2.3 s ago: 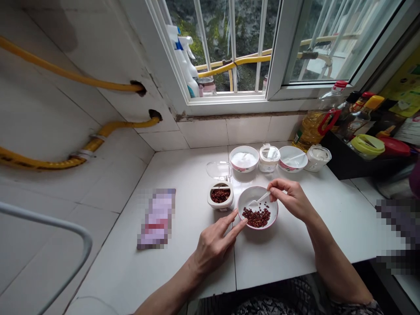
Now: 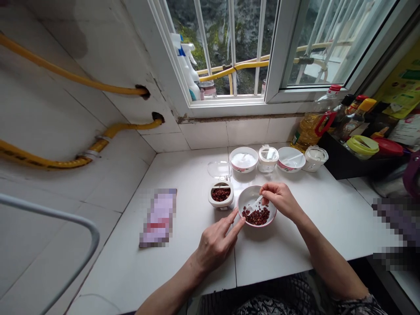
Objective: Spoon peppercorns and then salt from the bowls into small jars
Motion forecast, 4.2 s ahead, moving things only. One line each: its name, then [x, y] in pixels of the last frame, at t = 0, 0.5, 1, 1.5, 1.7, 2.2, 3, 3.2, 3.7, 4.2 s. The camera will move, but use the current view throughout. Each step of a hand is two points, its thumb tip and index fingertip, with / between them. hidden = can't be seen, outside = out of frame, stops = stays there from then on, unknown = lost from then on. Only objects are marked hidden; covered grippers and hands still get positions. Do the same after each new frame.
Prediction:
small white plastic spoon: [257, 203] [255, 202] [239, 184] [247, 187] [255, 197] [252, 202] [240, 184] [233, 188] [242, 187] [254, 203]
right hand: [262, 193]/[261, 196] [263, 192]/[261, 195] [251, 180]/[248, 181] [260, 183]/[256, 185] [263, 190]/[259, 196] [260, 192]/[259, 194] [253, 179]/[251, 181] [247, 189]/[241, 191] [257, 182]/[255, 183] [259, 194]/[257, 201]

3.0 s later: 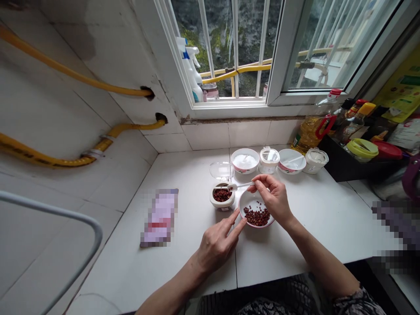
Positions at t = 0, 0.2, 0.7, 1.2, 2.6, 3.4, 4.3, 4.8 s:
small white plastic spoon: [242, 185] [235, 189] [244, 188] [255, 204] [256, 196] [239, 184] [251, 204] [257, 198]
right hand: [254, 180]/[252, 182] [248, 190]/[242, 192] [259, 183]/[257, 184] [261, 195]/[258, 202] [263, 186]/[263, 188] [253, 181]/[251, 181] [259, 196]/[257, 204] [265, 188]/[264, 191]

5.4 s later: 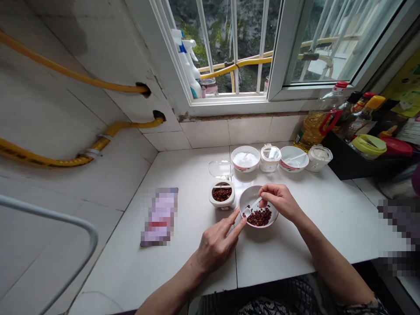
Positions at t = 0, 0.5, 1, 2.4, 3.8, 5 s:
small white plastic spoon: [254, 205] [256, 200] [256, 199] [257, 195] [256, 198] [235, 185]
right hand: [260, 195]/[260, 197] [265, 191]/[262, 193] [265, 191]/[262, 194] [265, 189]/[261, 194] [265, 189]/[262, 193] [249, 185]/[245, 184]

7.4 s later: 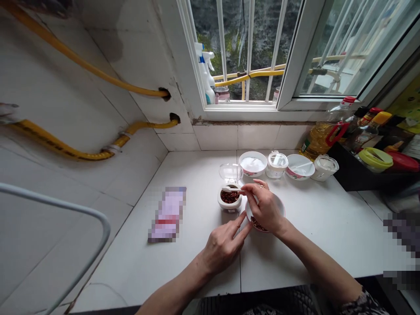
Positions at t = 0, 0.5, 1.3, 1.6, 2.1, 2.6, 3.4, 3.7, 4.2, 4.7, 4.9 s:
small white plastic spoon: [234, 190] [266, 196] [264, 207] [265, 204] [252, 186] [246, 188] [269, 199] [269, 208] [268, 206] [263, 214] [269, 206]
right hand: [246, 191]/[240, 194] [275, 189]/[270, 193] [270, 196]/[268, 199] [272, 193]/[270, 196] [262, 181]/[261, 183] [262, 190]/[254, 191] [275, 197]/[270, 202] [275, 205]/[274, 215] [273, 199]/[269, 204] [271, 203]/[268, 210] [274, 198]/[272, 203]

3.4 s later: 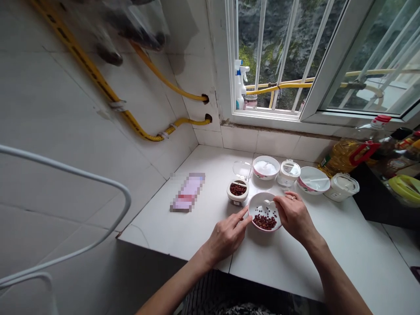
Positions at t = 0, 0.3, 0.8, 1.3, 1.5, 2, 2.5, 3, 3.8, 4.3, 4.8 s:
small white plastic spoon: [271, 202] [269, 210] [269, 208] [263, 214] [270, 209] [266, 203] [244, 185] [269, 197] [268, 204] stops
left hand: [241, 225]/[252, 217] [244, 226]/[254, 214] [243, 227]/[254, 215] [243, 227]/[254, 215] [242, 226]/[254, 215] [242, 227]/[254, 215] [241, 227]/[253, 215] [242, 227]/[254, 215] [197, 198]/[192, 184] [197, 193]/[194, 184] [189, 190]/[186, 181]
right hand: [278, 201]/[272, 205] [275, 209]/[273, 218] [275, 203]/[270, 207] [273, 206]/[269, 212] [276, 202]/[273, 207] [278, 197]/[276, 200] [256, 187]/[250, 188] [281, 192]/[277, 195] [276, 199]/[272, 202] stops

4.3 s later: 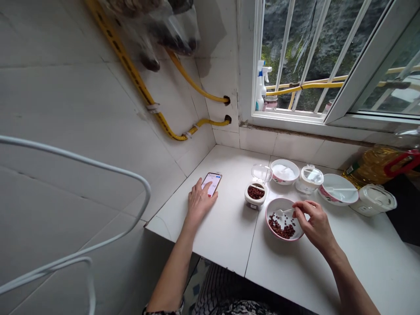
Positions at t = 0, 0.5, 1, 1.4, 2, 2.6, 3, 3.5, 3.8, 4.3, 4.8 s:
left hand: [214, 192]/[211, 183] [207, 189]/[205, 180] [268, 231]/[272, 217] [268, 232]/[274, 221] [265, 230]/[271, 218] stops

